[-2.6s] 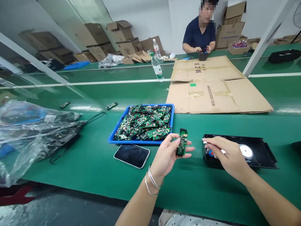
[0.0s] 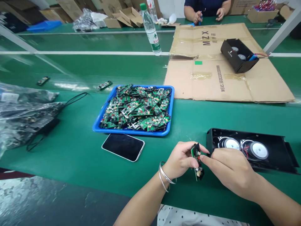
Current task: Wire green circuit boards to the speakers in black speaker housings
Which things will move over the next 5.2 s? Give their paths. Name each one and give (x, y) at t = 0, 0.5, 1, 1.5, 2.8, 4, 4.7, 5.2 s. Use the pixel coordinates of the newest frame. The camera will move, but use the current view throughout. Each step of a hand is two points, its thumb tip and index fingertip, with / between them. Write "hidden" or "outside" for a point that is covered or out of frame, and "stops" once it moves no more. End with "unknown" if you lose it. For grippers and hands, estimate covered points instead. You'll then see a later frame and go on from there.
green circuit board: (197, 161) (196, 162) (223, 189) (219, 149) (219, 156) (216, 159) (218, 148) (218, 148)
left hand: (201, 165)/(210, 157) (207, 169)/(211, 161) (265, 214)/(254, 193) (246, 158)/(246, 150) (244, 156)/(244, 156) (245, 160)/(252, 160) (244, 154)/(244, 146) (245, 155)/(248, 150)
right hand: (211, 165)/(201, 162) (260, 153)/(249, 152) (248, 164)/(241, 158) (257, 153)/(256, 158) (254, 156)/(248, 159) (243, 159)/(242, 146) (260, 151)/(253, 152) (256, 151)/(250, 152)

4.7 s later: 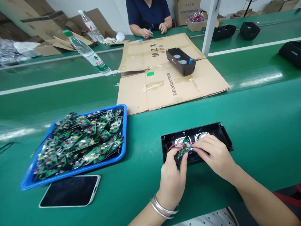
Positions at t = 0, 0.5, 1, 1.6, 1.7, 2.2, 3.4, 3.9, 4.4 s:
green circuit board: (184, 151) (184, 150) (186, 149) (187, 147) (187, 147) (179, 146) (276, 97) stops
black speaker housing: (196, 143) (196, 143) (196, 143) (196, 143) (196, 143) (198, 146) (280, 107) (284, 108) (284, 108)
left hand: (185, 154)/(182, 148) (185, 155)/(186, 150) (188, 153)/(192, 146) (188, 151)/(192, 148) (188, 151)/(191, 148) (186, 155)/(182, 147) unknown
right hand: (196, 147)/(193, 149) (195, 147)/(192, 150) (196, 148)/(194, 153) (196, 148)/(195, 152) (195, 147)/(195, 152) (216, 134)/(215, 127) (267, 112)/(283, 104) (208, 118)/(210, 109) (212, 117)/(211, 111)

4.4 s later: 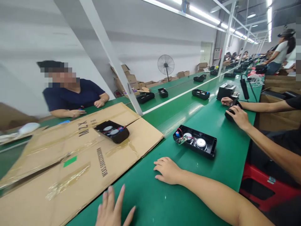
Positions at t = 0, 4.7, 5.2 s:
right hand: (157, 178)/(155, 170) (162, 156)/(165, 152) (162, 154)/(166, 151)

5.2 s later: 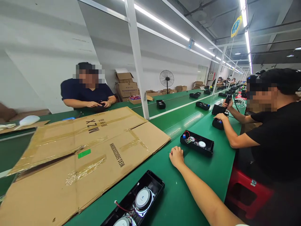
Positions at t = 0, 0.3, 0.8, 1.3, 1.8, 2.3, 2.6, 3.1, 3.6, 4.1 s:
black speaker housing: (136, 203) (136, 203) (136, 203) (136, 225) outside stops
right hand: (170, 153)/(172, 151) (170, 153)/(172, 151) (169, 154)/(170, 151) (156, 181)/(154, 177) (149, 140)/(151, 137) (138, 130)/(142, 126) (143, 130)/(146, 126) (164, 158)/(165, 154) (165, 156)/(166, 153) (165, 151)/(165, 149)

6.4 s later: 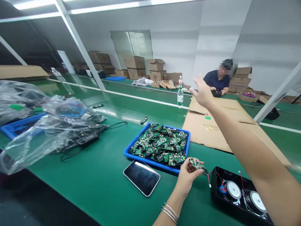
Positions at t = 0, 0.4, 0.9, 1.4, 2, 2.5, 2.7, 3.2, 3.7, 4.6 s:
green circuit board: (198, 166) (196, 168) (200, 169) (201, 165) (207, 169) (207, 169) (209, 172) (208, 172) (208, 174) (213, 176)
left hand: (204, 171)/(197, 163) (204, 171)/(195, 167) (196, 165)/(198, 164) (197, 165)/(199, 161) (209, 178)/(206, 162) (213, 181)/(207, 164) (213, 181)/(209, 167) (214, 183)/(209, 167) (213, 181)/(209, 168) (212, 182)/(215, 174)
right hand: (191, 85)/(194, 79) (215, 179)/(205, 173) (236, 172)/(234, 167) (222, 165)/(220, 167) (215, 173)/(212, 172) (214, 169)/(211, 171) (213, 170)/(214, 178) (213, 171)/(215, 180) (213, 171)/(220, 182) (211, 172)/(219, 182)

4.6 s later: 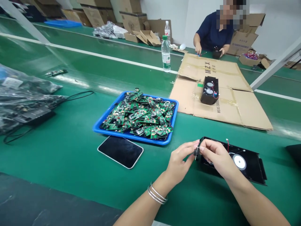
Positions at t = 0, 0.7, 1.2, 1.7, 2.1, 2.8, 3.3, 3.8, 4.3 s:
green circuit board: (198, 149) (193, 148) (234, 186) (230, 153) (224, 149) (231, 153) (233, 156) (238, 157) (235, 158)
left hand: (197, 155)/(201, 148) (199, 154)/(195, 140) (241, 191)/(233, 180) (233, 157)/(235, 153) (226, 154)/(230, 148) (230, 157)/(237, 152) (231, 159)/(240, 155) (232, 159)/(243, 161) (230, 158)/(244, 162)
right hand: (197, 147)/(204, 155) (236, 149)/(228, 147) (241, 154)/(234, 150) (237, 156)/(235, 160) (244, 160)/(238, 156) (235, 161)/(229, 161) (234, 162)/(231, 166) (232, 161)/(228, 164) (232, 161)/(228, 158)

